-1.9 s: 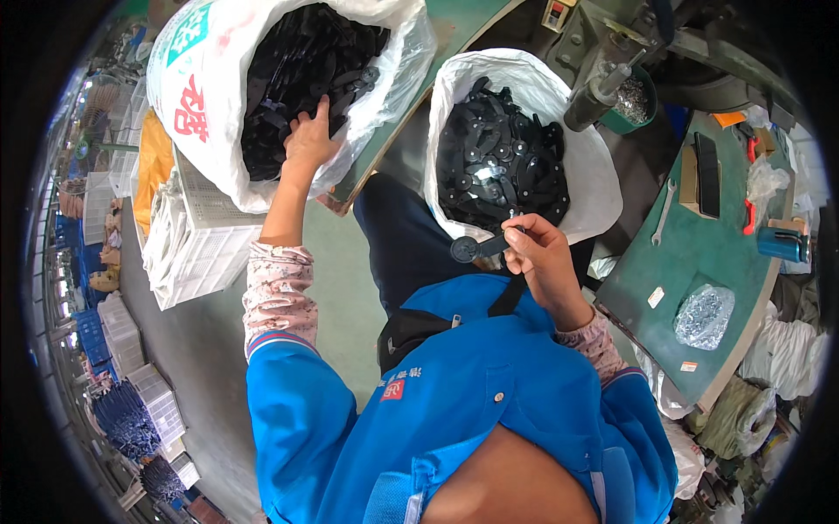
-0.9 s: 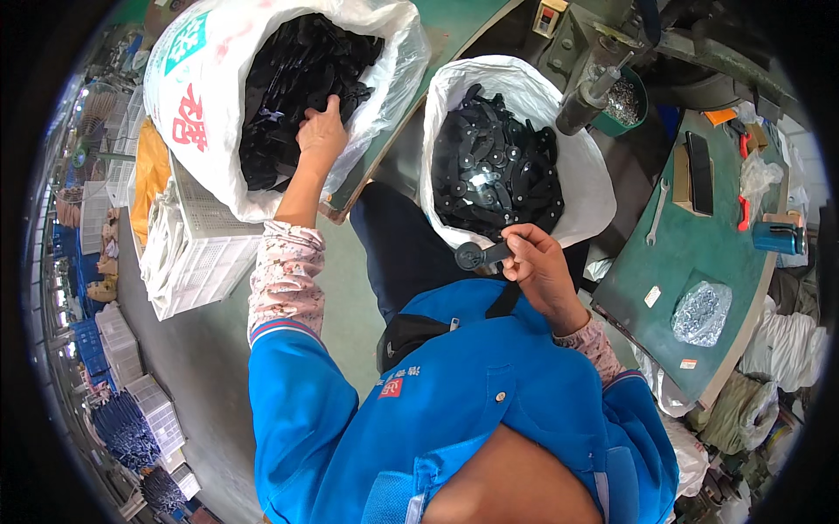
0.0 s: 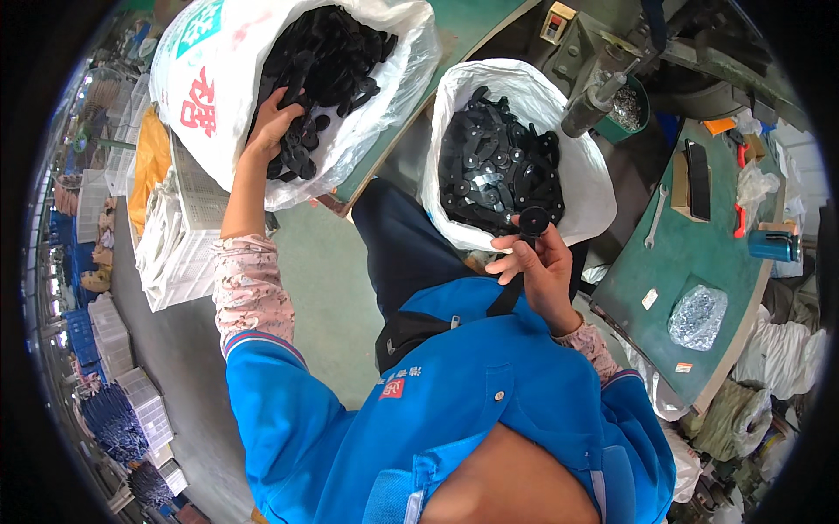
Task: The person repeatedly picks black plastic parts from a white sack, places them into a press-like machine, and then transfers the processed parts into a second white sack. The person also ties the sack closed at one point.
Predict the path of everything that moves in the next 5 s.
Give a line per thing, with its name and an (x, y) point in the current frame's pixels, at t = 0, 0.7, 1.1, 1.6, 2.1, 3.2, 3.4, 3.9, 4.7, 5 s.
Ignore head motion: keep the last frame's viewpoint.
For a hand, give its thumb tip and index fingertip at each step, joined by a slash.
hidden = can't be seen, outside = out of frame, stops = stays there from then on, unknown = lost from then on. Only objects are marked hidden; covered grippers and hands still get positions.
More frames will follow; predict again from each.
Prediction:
black plastic lever with round end: (528, 236) (518, 195) (582, 180) (640, 77) hidden hidden hidden hidden hidden hidden
bunch of black plastic levers: (291, 107) (408, 143) (503, 166) (507, 181) (515, 210) (511, 201) (514, 189) (511, 198) (503, 184) (496, 171)
black plastic lever with round end: hidden hidden hidden hidden (551, 156) (644, 98) (622, 74) (606, 130) hidden hidden
black plastic lever with round end: hidden hidden hidden hidden hidden hidden hidden hidden (624, 107) (625, 61)
left hand: (303, 108)/(305, 90) (421, 136)/(438, 113) (518, 164)/(537, 145) (522, 184)/(542, 159) (537, 211)/(554, 171) (530, 179)/(536, 156) (533, 159)/(537, 142) (534, 165)/(538, 152) (517, 151)/(516, 135) (501, 129)/(502, 121)
right hand: (521, 244)/(513, 227) (527, 203)/(519, 184) (574, 179)/(571, 157) (642, 43)/(631, 53) (574, 155)/(561, 143) (654, 93)/(645, 67) (634, 53)/(621, 53) (607, 131)/(592, 115) (643, 116)/(634, 88) (644, 41)/(635, 55)

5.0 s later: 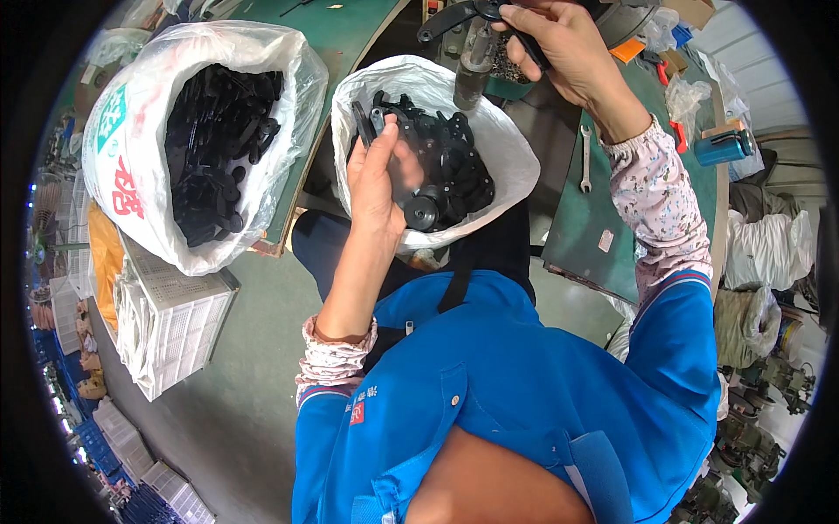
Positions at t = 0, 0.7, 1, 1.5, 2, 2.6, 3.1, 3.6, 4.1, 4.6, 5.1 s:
bunch of black plastic levers: (399, 168) (392, 147) (371, 149) (400, 137) (417, 134) hidden hidden hidden hidden hidden hidden
black plastic lever with round end: hidden hidden (463, 169) (486, 120) (482, 27) hidden hidden hidden hidden hidden hidden
black plastic lever with round end: hidden hidden hidden hidden hidden (500, 125) (492, 97) (482, 32) (498, 28) (453, 184) hidden
left hand: (390, 126)/(391, 118) (375, 101)/(376, 99) (351, 108)/(361, 108) (370, 110)/(406, 119) (419, 139)/(415, 118) (405, 130)/(441, 133) (457, 155)/(470, 144) (420, 153)/(429, 139) (375, 144)/(381, 127) (438, 202)/(448, 206) (213, 121)/(195, 108)
right hand: outside/(497, 6) (442, 198)/(451, 193) (471, 179)/(485, 164) (497, 139)/(486, 98) (494, 13)/(480, 19) (502, 148)/(489, 121) (507, 100)/(490, 67) (495, 4)/(483, 16) (511, 20)/(496, 20) (481, 189)/(471, 192) (470, 240)/(464, 229)

